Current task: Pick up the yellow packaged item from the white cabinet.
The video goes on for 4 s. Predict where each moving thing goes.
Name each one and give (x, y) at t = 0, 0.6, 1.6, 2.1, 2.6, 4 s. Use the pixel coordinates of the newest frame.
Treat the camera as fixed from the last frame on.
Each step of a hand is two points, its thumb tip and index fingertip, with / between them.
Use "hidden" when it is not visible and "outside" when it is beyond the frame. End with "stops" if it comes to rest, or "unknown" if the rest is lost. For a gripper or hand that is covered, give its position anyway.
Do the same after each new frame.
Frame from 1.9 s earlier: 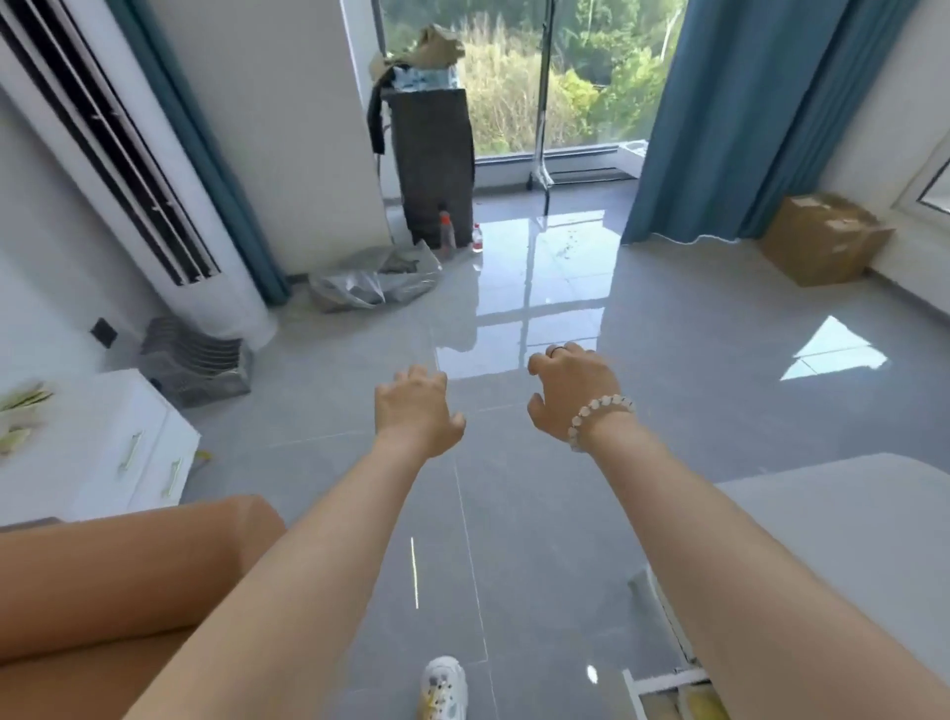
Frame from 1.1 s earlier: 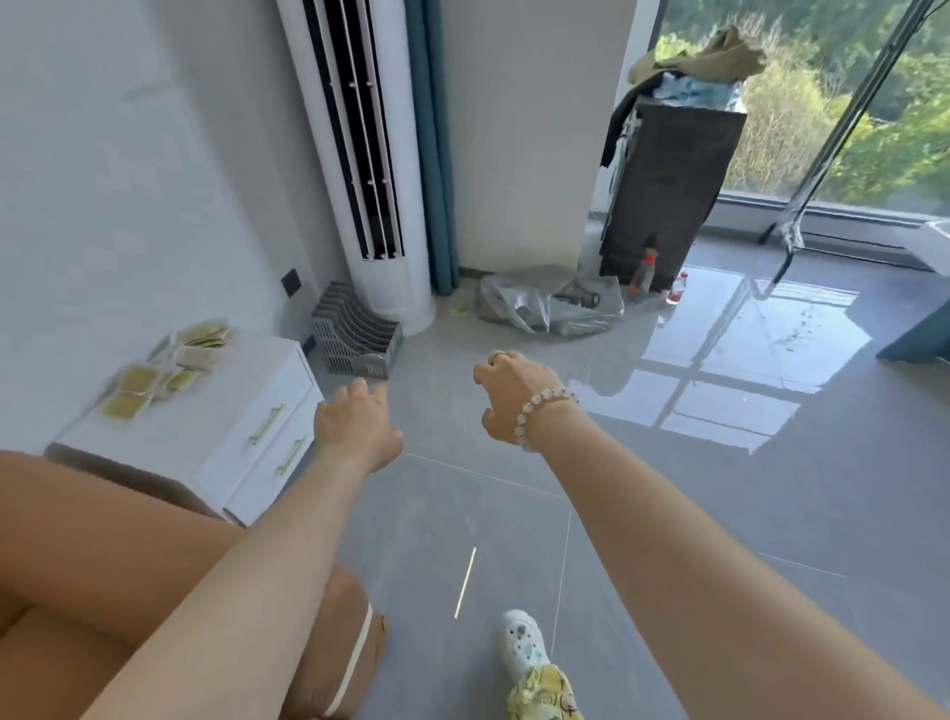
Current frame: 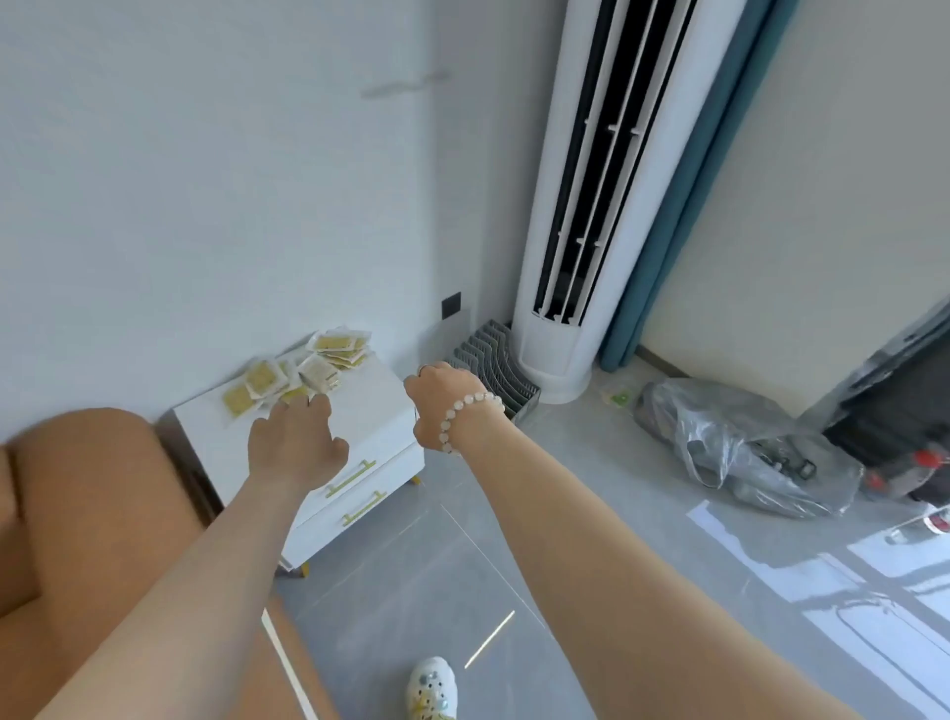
yellow patterned packet: hidden (262, 375) (262, 375) (262, 375) (260, 377) (280, 354)
left hand: (334, 427)/(322, 401) (254, 366)/(244, 352) (227, 374)/(218, 372) (222, 395)/(218, 396) (243, 387)/(234, 394) (292, 359)/(283, 369)
right hand: (426, 403)/(416, 388) (325, 338)/(317, 329) (276, 338)/(278, 337) (262, 368)/(286, 363) (262, 374)/(285, 371) (263, 337)/(261, 364)

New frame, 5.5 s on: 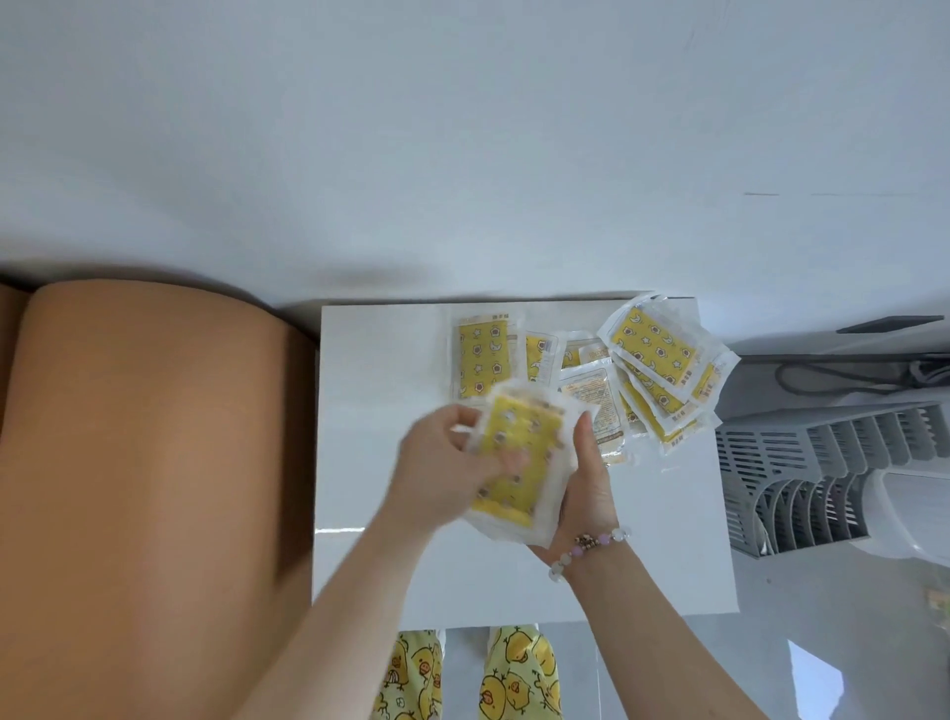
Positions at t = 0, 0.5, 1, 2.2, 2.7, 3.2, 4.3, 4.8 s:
yellow patterned packet: (517, 459) (563, 490) (592, 515) hidden hidden hidden hidden hidden
yellow patterned packet: (484, 356) (484, 356) (487, 356) (588, 491) (633, 509) (647, 512) (636, 517) (640, 531)
yellow patterned packet: hidden hidden hidden (523, 378) (523, 378) (532, 372) (553, 448) (570, 495)
left hand: (522, 458)/(495, 431) (556, 478)/(518, 428) (497, 345)/(435, 349) (597, 506)/(548, 480) (631, 538)/(553, 481) (558, 389)/(487, 359) (600, 445)/(529, 417) (582, 491)/(527, 434)

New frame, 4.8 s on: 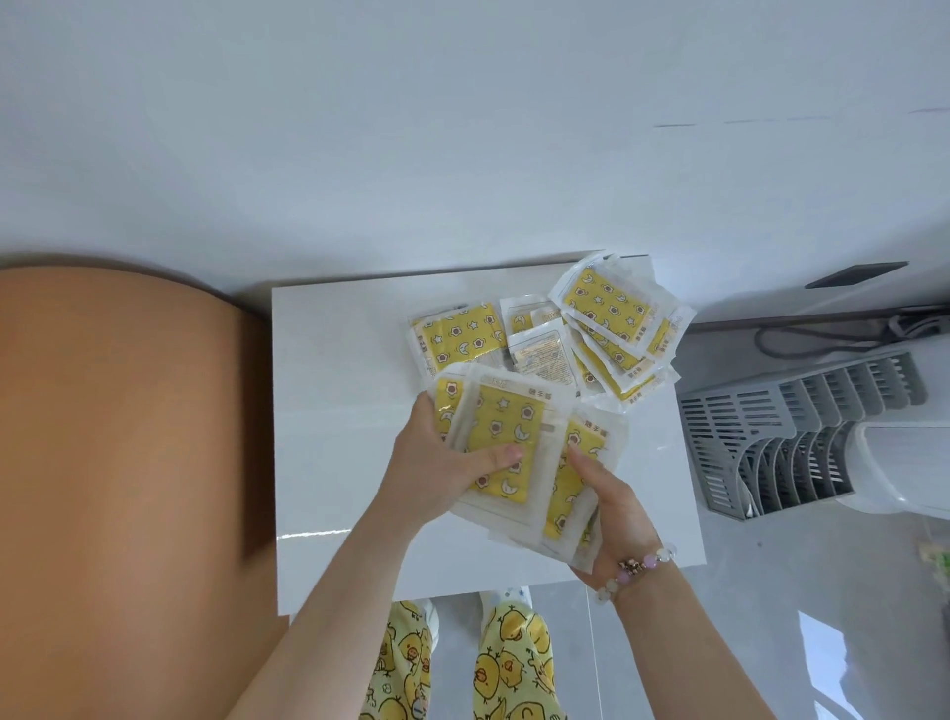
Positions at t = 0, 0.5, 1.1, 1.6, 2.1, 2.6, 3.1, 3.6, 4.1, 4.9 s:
yellow patterned packet: (576, 475) (607, 467) (629, 496) outside hidden hidden hidden hidden hidden hidden
yellow patterned packet: (503, 444) (425, 473) (282, 617) hidden hidden hidden hidden hidden hidden hidden
left hand: (526, 445)/(473, 395) (454, 466)/(446, 443) (366, 545)/(373, 508) outside unknown
right hand: (553, 437)/(515, 433) (594, 462)/(572, 452) (589, 482)/(567, 469) outside unknown

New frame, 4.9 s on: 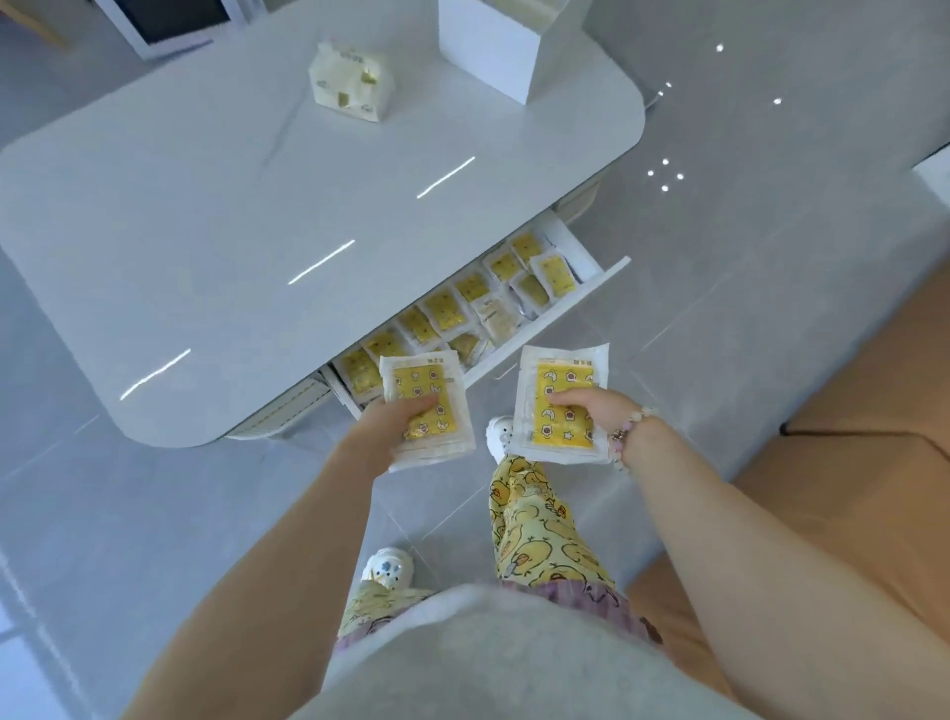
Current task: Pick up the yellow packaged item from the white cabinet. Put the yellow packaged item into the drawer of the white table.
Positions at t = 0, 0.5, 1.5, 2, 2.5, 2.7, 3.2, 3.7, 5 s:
yellow patterned packet: (564, 404) (577, 315) (540, 278) (537, 284) (523, 291) (517, 299) (508, 261) (515, 267) hidden
yellow patterned packet: (425, 402) (453, 342) (480, 284) (481, 286) (477, 277) (477, 277) (477, 277) (477, 277) hidden
left hand: (442, 398)/(436, 399) (453, 342)/(455, 345) (478, 283)/(470, 290) (476, 290)/(448, 289) (514, 289)/(512, 287) (515, 300)/(505, 293) (502, 260)/(495, 269) (506, 273)/(493, 271) (288, 287)/(277, 285)
right hand: (543, 399)/(541, 405) (559, 316)/(567, 322) (530, 274)/(534, 274) (524, 284)/(530, 284) (508, 289)/(516, 298) (505, 294)/(513, 298) (540, 284)/(542, 276) (533, 292)/(531, 288) (319, 228)/(298, 216)

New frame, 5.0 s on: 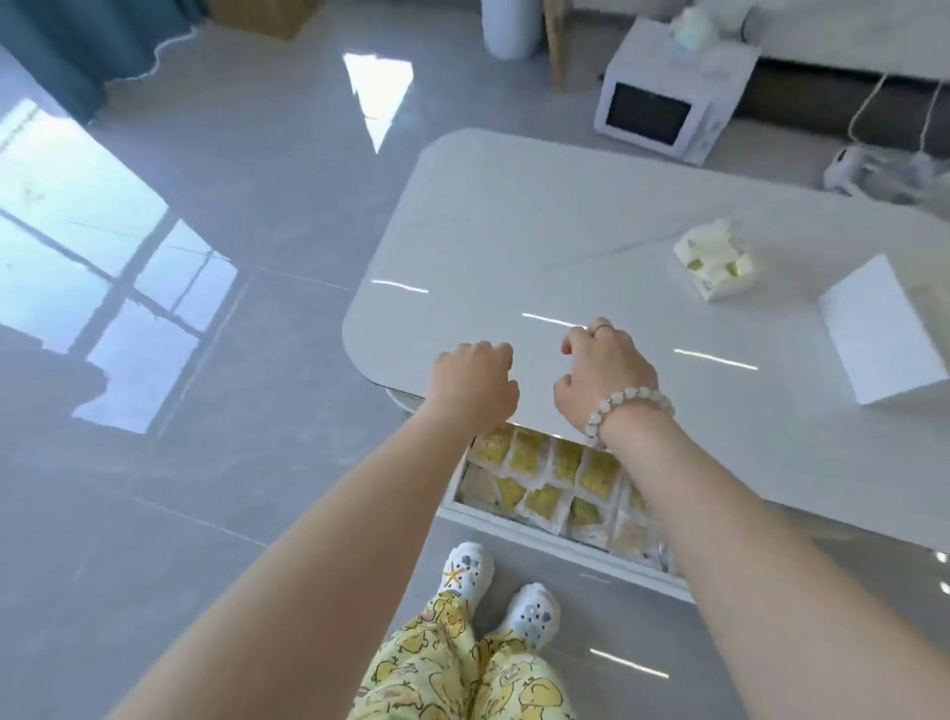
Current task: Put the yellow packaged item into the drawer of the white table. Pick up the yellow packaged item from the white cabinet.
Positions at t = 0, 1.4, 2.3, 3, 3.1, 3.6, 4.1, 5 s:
left hand: (508, 370)/(503, 357) outside unknown
right hand: (571, 360)/(568, 335) outside unknown

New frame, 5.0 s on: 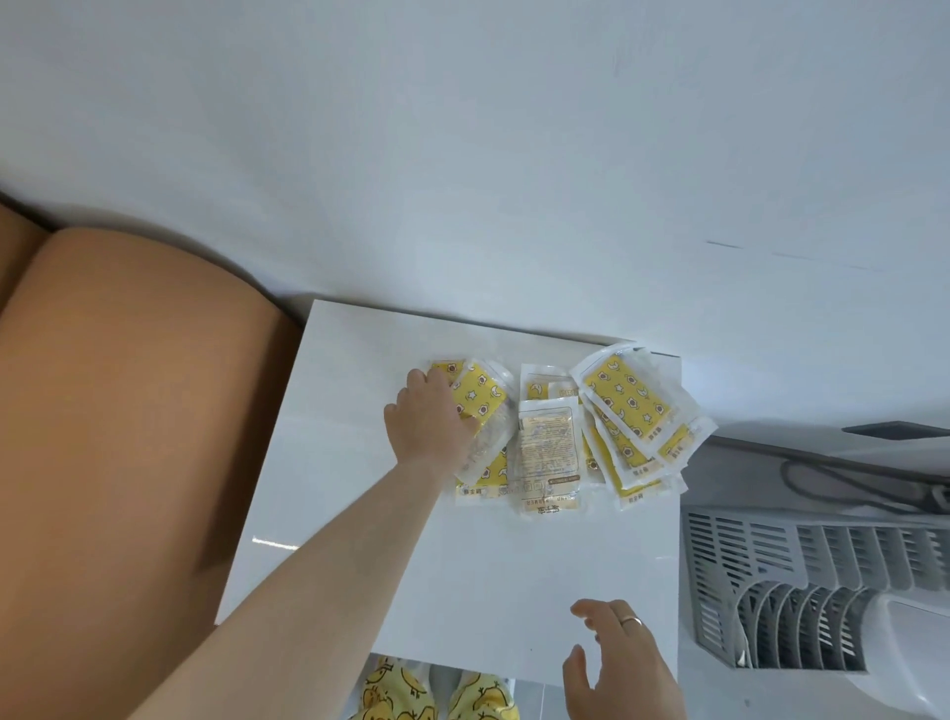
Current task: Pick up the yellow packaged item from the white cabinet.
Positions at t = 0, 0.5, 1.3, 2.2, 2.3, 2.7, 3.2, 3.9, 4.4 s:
yellow patterned packet: (475, 398) (426, 433) (544, 576) (579, 637) (579, 626) hidden hidden hidden hidden
yellow patterned packet: (488, 471) (488, 471) (488, 471) (461, 449) (449, 454) (550, 578) (538, 581) (550, 597) (561, 587)
left hand: (472, 408)/(442, 379) (436, 432)/(411, 429) (552, 581)/(497, 578) (464, 448)/(445, 449) (453, 453)/(434, 463) (553, 579)/(528, 572) (542, 563)/(515, 568) (476, 419)/(436, 397) (478, 409)/(420, 384)
right hand: (557, 717)/(557, 637) (573, 606)/(571, 583) (520, 569)/(515, 558) (571, 619)/(566, 616) (573, 608)/(564, 604) (630, 518)/(540, 531) (532, 560)/(504, 539) (533, 568)/(532, 570) (544, 557)/(542, 559)

